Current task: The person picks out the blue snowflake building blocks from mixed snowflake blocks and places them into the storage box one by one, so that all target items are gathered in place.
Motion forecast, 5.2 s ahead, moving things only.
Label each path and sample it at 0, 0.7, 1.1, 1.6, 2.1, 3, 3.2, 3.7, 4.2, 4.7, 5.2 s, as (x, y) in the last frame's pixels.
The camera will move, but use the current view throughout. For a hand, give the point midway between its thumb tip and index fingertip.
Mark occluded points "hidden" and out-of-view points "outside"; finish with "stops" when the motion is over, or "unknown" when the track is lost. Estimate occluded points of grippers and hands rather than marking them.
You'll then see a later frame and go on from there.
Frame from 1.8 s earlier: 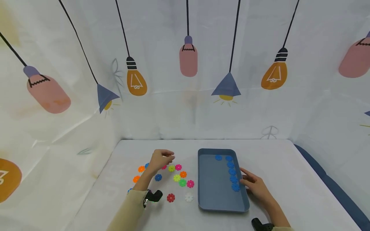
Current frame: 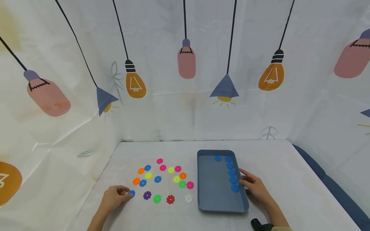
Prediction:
blue snowflake block: (131, 193) (132, 195) (139, 189) (157, 175) (171, 169) (194, 162) (200, 162) (212, 160) (221, 159) (223, 161) (222, 163)
left hand: (129, 197) (130, 197) (137, 187) (154, 176) (169, 170) (193, 161) (199, 161) (212, 159) (221, 158) (223, 160) (223, 162)

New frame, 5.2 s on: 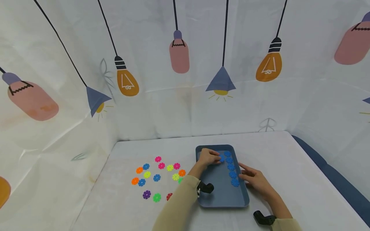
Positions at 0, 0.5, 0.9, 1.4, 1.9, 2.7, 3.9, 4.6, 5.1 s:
left hand: (222, 158) (220, 160) (218, 160) (218, 159) (219, 160) (190, 154) (138, 183) (140, 185) (141, 184)

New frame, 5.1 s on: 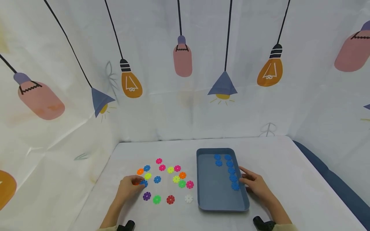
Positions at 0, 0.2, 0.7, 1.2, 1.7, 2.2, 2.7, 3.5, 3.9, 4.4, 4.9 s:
blue snowflake block: (144, 184) (145, 182) (154, 176) (167, 172) (183, 168) (199, 166) (213, 162) (223, 166) (222, 169) stops
left hand: (143, 185) (144, 183) (153, 178) (166, 172) (183, 168) (199, 165) (213, 161) (223, 165) (222, 167) stops

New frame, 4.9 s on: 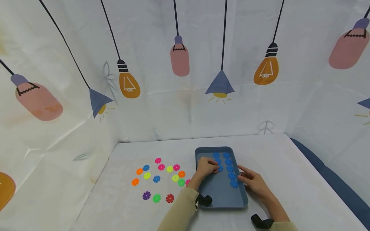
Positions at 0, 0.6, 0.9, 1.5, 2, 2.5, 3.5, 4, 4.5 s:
left hand: (220, 168) (221, 170) (221, 170) (215, 160) (188, 154) (163, 153) (143, 167) stops

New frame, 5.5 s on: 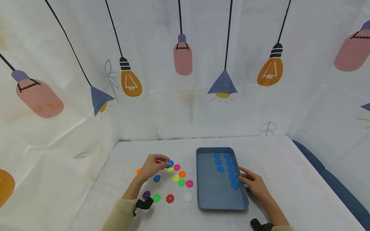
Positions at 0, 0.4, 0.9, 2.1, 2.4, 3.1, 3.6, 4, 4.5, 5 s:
blue snowflake block: (170, 164) (181, 164) (192, 164) (218, 168) (222, 171) (224, 175) stops
left hand: (169, 163) (180, 164) (192, 164) (220, 167) (223, 170) (225, 174) stops

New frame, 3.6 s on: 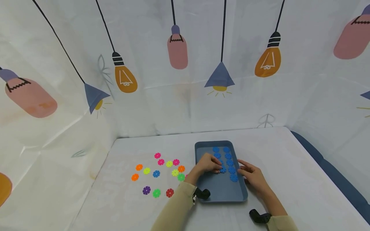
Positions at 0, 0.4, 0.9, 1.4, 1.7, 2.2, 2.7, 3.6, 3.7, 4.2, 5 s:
left hand: (223, 169) (223, 170) (223, 170) (222, 170) (222, 169) (213, 155) (187, 153) (159, 167) (158, 169) (154, 176) (157, 178)

